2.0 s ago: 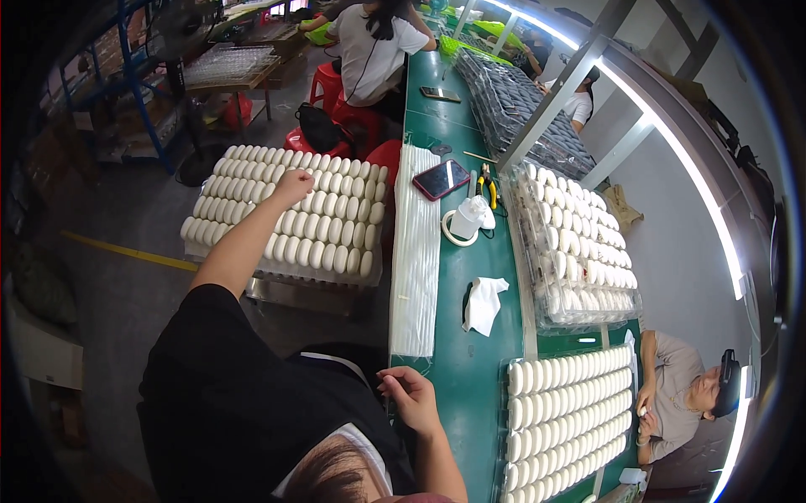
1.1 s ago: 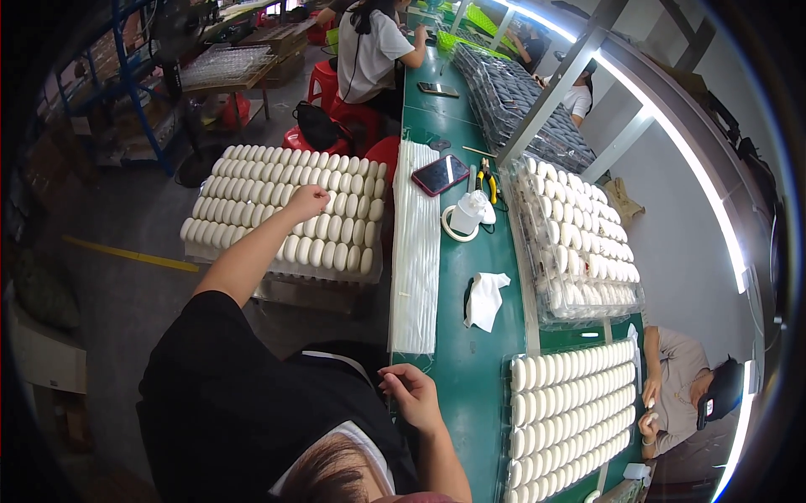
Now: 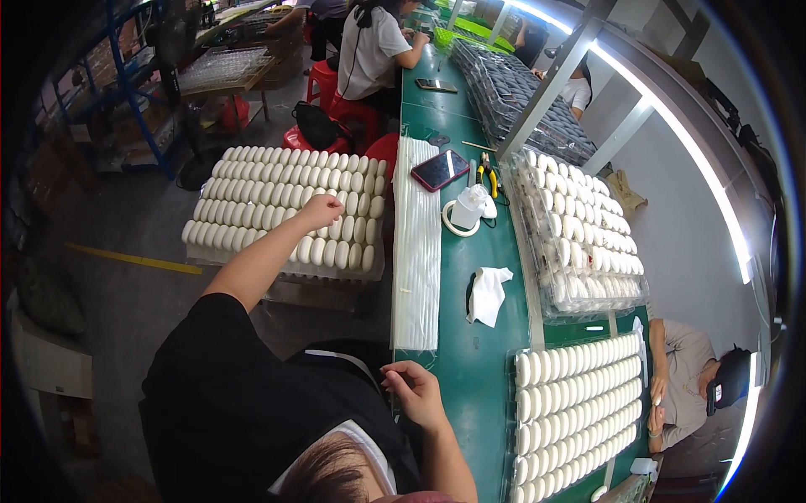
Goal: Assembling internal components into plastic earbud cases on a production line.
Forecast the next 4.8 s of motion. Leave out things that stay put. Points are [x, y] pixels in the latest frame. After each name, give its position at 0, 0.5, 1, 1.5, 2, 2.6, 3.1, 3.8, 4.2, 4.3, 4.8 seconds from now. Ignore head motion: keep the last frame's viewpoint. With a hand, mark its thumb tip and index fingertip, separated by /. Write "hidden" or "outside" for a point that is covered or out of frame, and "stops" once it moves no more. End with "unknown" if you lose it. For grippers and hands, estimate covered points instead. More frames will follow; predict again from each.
white cloth: [489, 294] [489, 294] [490, 301] [498, 268] [489, 262] stops
white oval case shell: hidden hidden hidden hidden [544, 483] [544, 483] [547, 485] [488, 438] [490, 436] [490, 436] [495, 414]
white oval case shell: hidden hidden hidden hidden [535, 488] [535, 488] [535, 488] [535, 488] [536, 489] [535, 488] [490, 450]
left hand: [341, 208]/[339, 210] [357, 188]/[360, 190] [475, 306]/[491, 297] [496, 278]/[501, 271] [519, 392]/[525, 392] [512, 399]/[516, 398] [510, 396]/[514, 395] [518, 393]/[522, 393] [491, 420]/[500, 419] [481, 431]/[495, 431] [484, 408]/[499, 410]
right hand: [388, 371]/[384, 369] [381, 371]/[378, 369] [381, 368]/[381, 364] [494, 393]/[494, 387] outside [538, 493]/[546, 490] [540, 497]/[550, 496] [474, 447]/[487, 448] [536, 493]/[546, 485] [532, 494]/[543, 485] [482, 458]/[498, 446]

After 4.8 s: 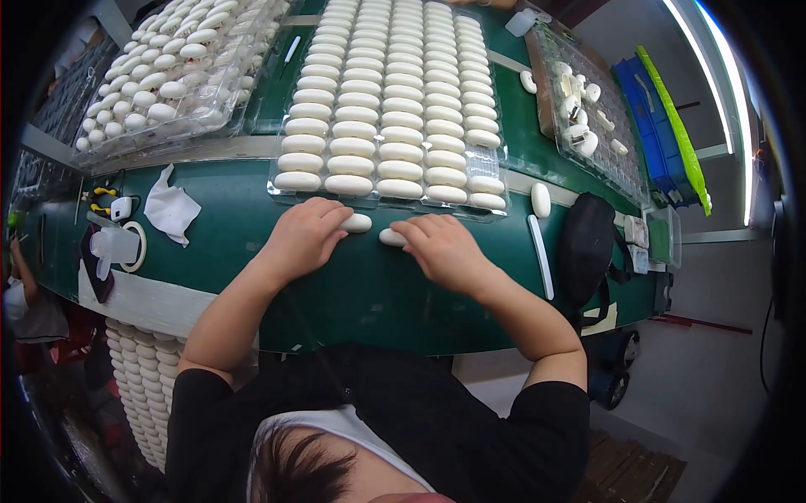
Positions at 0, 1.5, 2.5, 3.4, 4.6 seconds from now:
white oval case shell: [350, 223] hidden hidden [305, 228] [305, 228]
white oval case shell: [401, 236] [359, 222] stops
white earbud case insert with lid and electronics: hidden hidden [313, 169] [376, 264] [389, 284]
left hand: [341, 233]/[348, 213] [366, 242]/[358, 227] [329, 206]/[325, 177] [361, 267]/[376, 242] [375, 309]/[382, 275]
right hand: [411, 243]/[400, 221] [400, 134]/[400, 127] [314, 173]/[309, 150] [427, 214]/[417, 212] [416, 282]/[408, 259]

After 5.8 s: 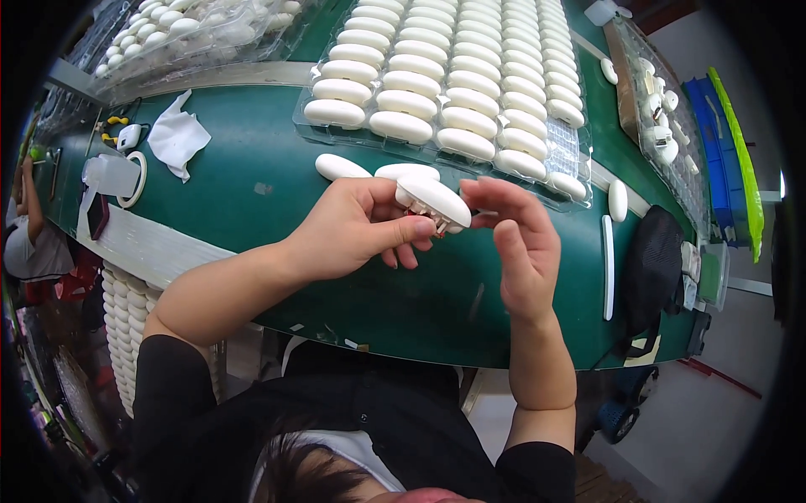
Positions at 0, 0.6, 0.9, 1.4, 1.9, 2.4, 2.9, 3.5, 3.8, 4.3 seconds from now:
white oval case shell: [567, 186] [566, 187] [570, 187] [484, 193] [467, 214] [494, 236] [496, 235] [497, 239] [498, 248] [488, 204]
white earbud case insert with lid and electronics: [432, 205] [402, 202] [411, 195] [422, 201] [420, 203] [416, 213] [415, 217] [416, 222] [416, 221] [416, 197]
left hand: [427, 229]/[433, 221] [399, 181]/[409, 170] [413, 180]/[424, 163] [423, 209]/[426, 159] [419, 216]/[418, 171] [424, 232]/[409, 180] [424, 237]/[409, 182] [425, 244]/[412, 188] [421, 237]/[410, 185] [412, 202]/[412, 164]
right hand: [495, 219]/[472, 187] [572, 185]/[578, 156] [570, 193]/[569, 172] [512, 185]/[489, 160] [481, 207]/[464, 180] [446, 240]/[467, 226] [449, 242]/[464, 229] [449, 245]/[465, 233] [446, 246]/[467, 236] [503, 204]/[491, 172]

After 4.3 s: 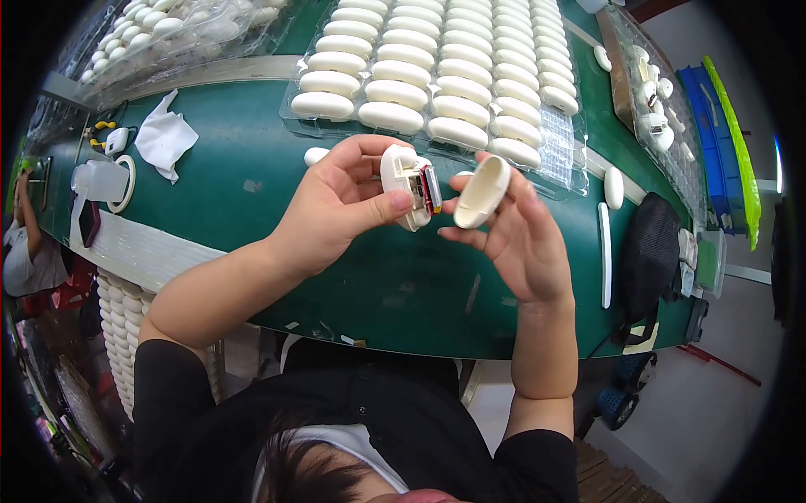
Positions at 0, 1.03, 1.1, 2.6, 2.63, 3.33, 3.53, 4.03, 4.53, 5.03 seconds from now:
white oval case shell: [482, 192] [441, 218] [443, 216] [477, 226] [486, 224] [452, 215] [434, 196] [425, 208] [421, 218] [431, 253]
white earbud case insert with lid and electronics: [408, 187] [420, 206] [422, 202] hidden hidden [444, 210] [432, 187] [430, 185] [428, 192] [434, 229]
left hand: [404, 192]/[403, 154] [421, 228]/[417, 168] [419, 230]/[413, 167] [471, 255]/[476, 208] [478, 257]/[486, 208] [450, 261]/[444, 219] [424, 222]/[422, 169] [411, 227]/[418, 158] [403, 226]/[406, 186] [397, 274]/[378, 162]
right hand: [497, 192]/[484, 160] [445, 231]/[438, 182] [446, 231]/[443, 173] [472, 231]/[465, 172] [498, 217]/[473, 173] [476, 216]/[461, 177] [462, 200]/[456, 172] [440, 236]/[459, 180] [433, 245]/[459, 212] [425, 290]/[518, 202]

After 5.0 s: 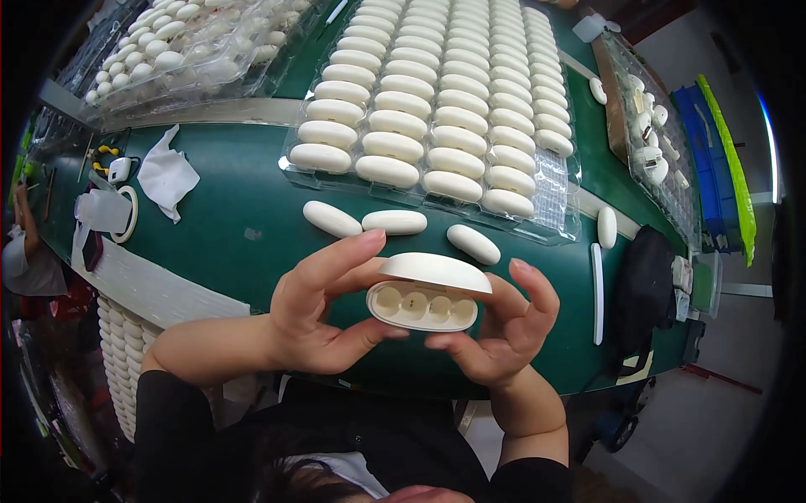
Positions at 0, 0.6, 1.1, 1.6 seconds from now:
white oval case shell: [422, 314] [412, 265] [413, 260] [411, 251]
white earbud case insert with lid and electronics: [426, 292] [413, 250] [413, 251] [410, 268]
left hand: [390, 331]/[372, 236] [394, 269]/[403, 223] [403, 280]/[408, 210] [406, 289]/[397, 202]
right hand: [417, 345]/[506, 264] [409, 293]/[426, 235] [404, 296]/[444, 218] [412, 280]/[427, 244]

